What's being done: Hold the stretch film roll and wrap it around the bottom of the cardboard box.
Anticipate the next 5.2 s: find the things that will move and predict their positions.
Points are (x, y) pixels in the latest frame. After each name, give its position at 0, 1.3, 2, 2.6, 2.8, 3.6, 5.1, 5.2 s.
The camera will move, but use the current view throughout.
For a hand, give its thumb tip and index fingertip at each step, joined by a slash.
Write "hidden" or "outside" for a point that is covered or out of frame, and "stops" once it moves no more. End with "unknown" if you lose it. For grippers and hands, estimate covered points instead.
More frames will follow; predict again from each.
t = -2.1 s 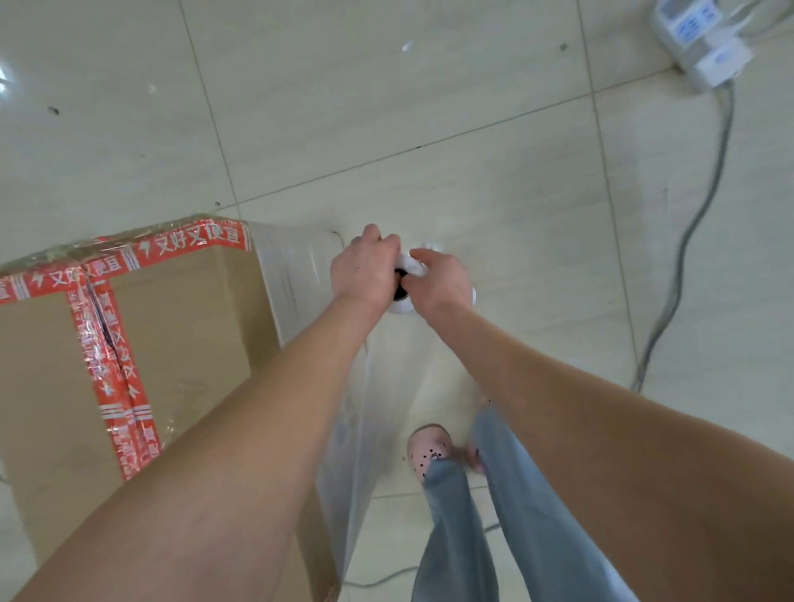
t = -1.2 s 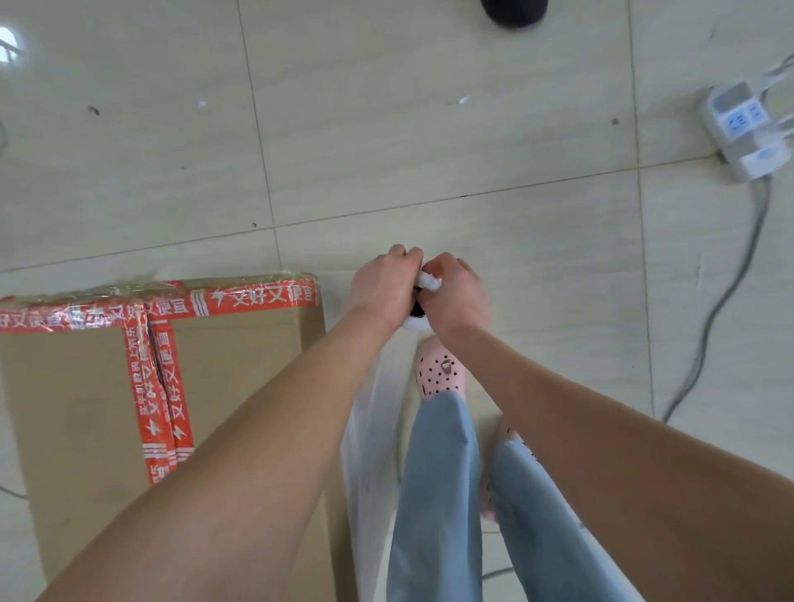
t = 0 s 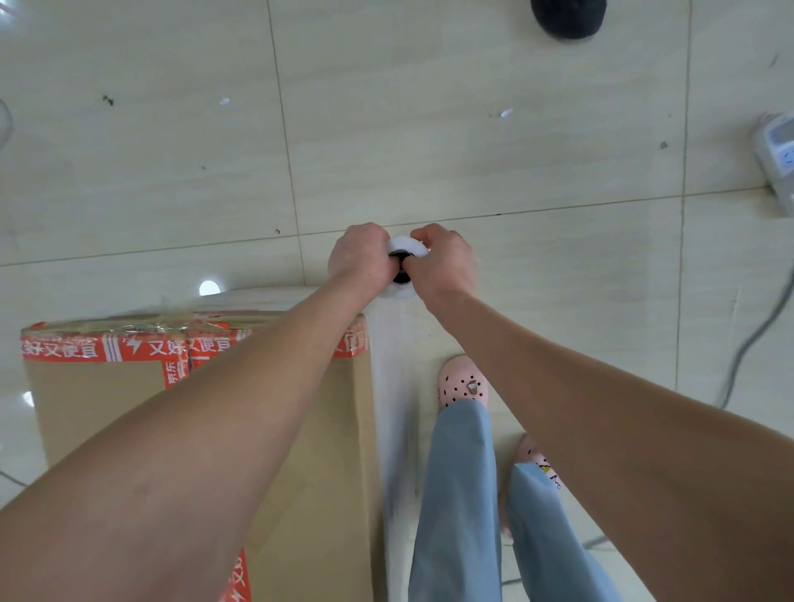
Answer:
white stretch film roll: (401, 267) (332, 210) (278, 198) (248, 182) (225, 178) (176, 181) (83, 211) (77, 223)
left hand: (381, 254)/(383, 263) (321, 214)/(320, 232) (272, 199)/(268, 216) (231, 189)/(221, 193) (220, 186)/(226, 204) (170, 193)/(166, 204) (78, 225)/(82, 230) (72, 236)/(80, 249)
right hand: (415, 258)/(412, 235) (339, 195)/(332, 176) (275, 184)/(275, 163) (241, 165)/(227, 154) (219, 159)/(208, 144) (166, 167)/(172, 151) (64, 197)/(64, 198) (61, 211)/(67, 206)

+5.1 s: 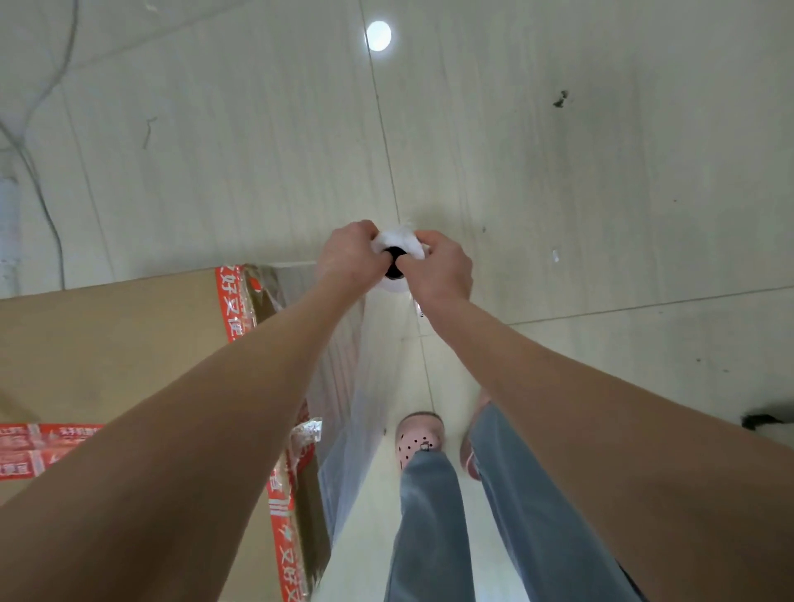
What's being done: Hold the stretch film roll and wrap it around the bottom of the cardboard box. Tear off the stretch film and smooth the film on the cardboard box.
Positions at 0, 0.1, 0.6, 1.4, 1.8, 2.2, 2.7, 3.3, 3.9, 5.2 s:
white stretch film roll: (396, 263) (382, 253) (366, 248) (316, 199) (319, 184) (284, 161) (284, 163) (252, 137) (224, 80) (244, 7)
left hand: (381, 250)/(377, 248) (367, 247)/(355, 249) (346, 229)/(355, 204) (295, 174)/(299, 148) (286, 157)/(285, 159) (251, 143)/(252, 157) (239, 138)/(250, 131) (213, 118)/(210, 127) (183, 63)/(172, 68) outside
right hand: (406, 259)/(408, 239) (391, 249)/(401, 230) (350, 241)/(372, 229) (305, 177)/(329, 163) (309, 156)/(334, 142) (267, 137)/(295, 123) (261, 148)/(276, 141) (223, 99)/(233, 87) (191, 39)/(183, 29) outside

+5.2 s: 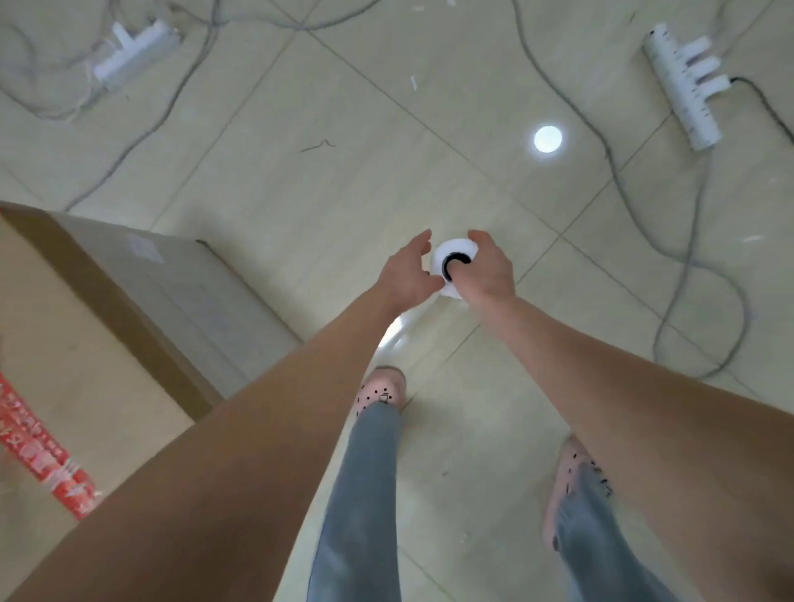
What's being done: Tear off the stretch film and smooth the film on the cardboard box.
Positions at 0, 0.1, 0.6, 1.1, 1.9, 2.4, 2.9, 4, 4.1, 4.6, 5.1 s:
white stretch film roll: (454, 269) (457, 271) (453, 293) (454, 302) (453, 335) stops
left hand: (439, 282)/(426, 231) (445, 289)/(426, 237) (416, 343)/(391, 297) (422, 332)/(395, 295) (422, 286)/(418, 270) (434, 290)/(419, 284) (421, 293)/(416, 292) (431, 300)/(416, 298) (412, 302)/(414, 314) (415, 313)/(413, 328) (402, 323)/(406, 327)
right hand: (456, 258)/(472, 229) (457, 266)/(472, 231) (454, 306)/(475, 252) (440, 316)/(424, 278) (437, 291)/(418, 264) (432, 284)/(419, 282) (424, 291)/(423, 292) (436, 291)/(420, 280) (441, 290)/(414, 275) (416, 300)/(416, 293) (428, 301)/(413, 285)

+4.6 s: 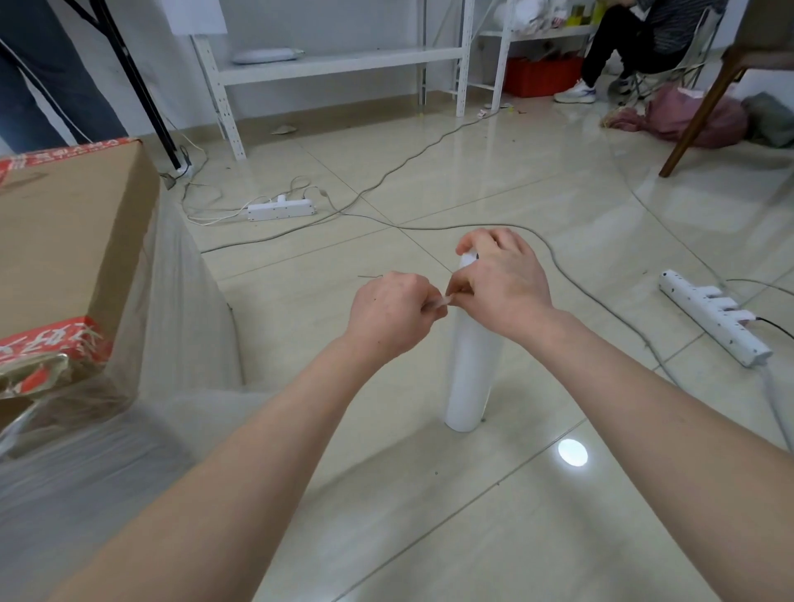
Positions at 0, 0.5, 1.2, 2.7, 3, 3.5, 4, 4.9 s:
left hand: (439, 297)/(430, 314) (417, 311)/(420, 320) (440, 307)/(460, 278) (439, 310)/(443, 282) (457, 349)/(448, 332) (395, 333)/(395, 338) (407, 362)/(410, 370) (400, 363)/(403, 368)
right hand: (442, 289)/(444, 292) (455, 300)/(444, 278) (456, 315)/(452, 331) (449, 340)/(439, 349) (457, 341)/(444, 352) (460, 342)/(452, 350) (450, 365)/(441, 347) (462, 363)/(457, 371)

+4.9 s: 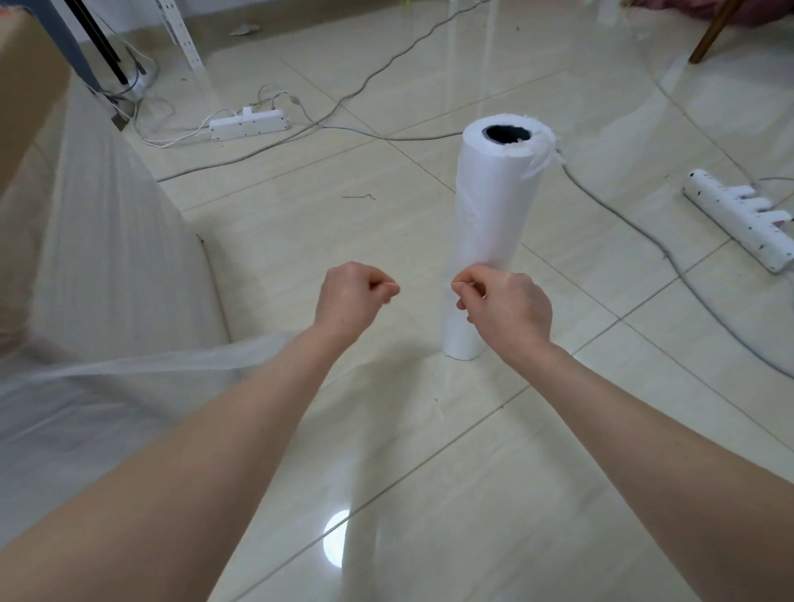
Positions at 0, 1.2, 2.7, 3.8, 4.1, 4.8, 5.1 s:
left hand: (390, 284)/(395, 290) (417, 320)/(419, 333) (385, 346)/(380, 355) (388, 323)/(392, 336) (363, 335)/(368, 346) (415, 360)/(414, 301) (404, 336)/(399, 341)
right hand: (463, 279)/(457, 289) (443, 311)/(428, 284) (408, 334)/(395, 282) (435, 321)/(428, 331) (440, 322)/(430, 321) (423, 328)/(422, 330) (428, 327)/(427, 333)

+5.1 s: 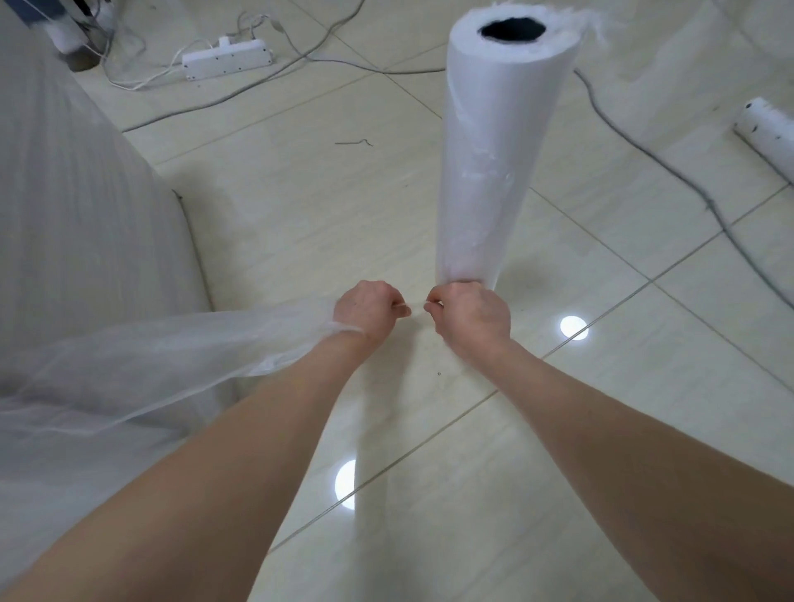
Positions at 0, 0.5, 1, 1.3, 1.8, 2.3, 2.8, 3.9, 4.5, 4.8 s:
white stretch film roll: (488, 168) (488, 168) (480, 170) (487, 174) (488, 172) (488, 172) (501, 99) (377, 33) (374, 58) (374, 58)
left hand: (403, 304)/(398, 310) (345, 312)/(346, 318) (353, 305)/(354, 312) (305, 299)/(307, 310) (400, 285)/(366, 260) (427, 189)/(414, 209) (495, 31)/(474, 54) outside (269, 53)/(264, 69) (253, 188)/(247, 191)
right hand: (431, 294)/(430, 301) (428, 299)/(423, 290) (427, 308)/(420, 317) (437, 314)/(430, 315) (432, 330)/(434, 331) (483, 240)/(489, 241) (539, 22)/(548, 35) outside outside (276, 147)/(262, 146)

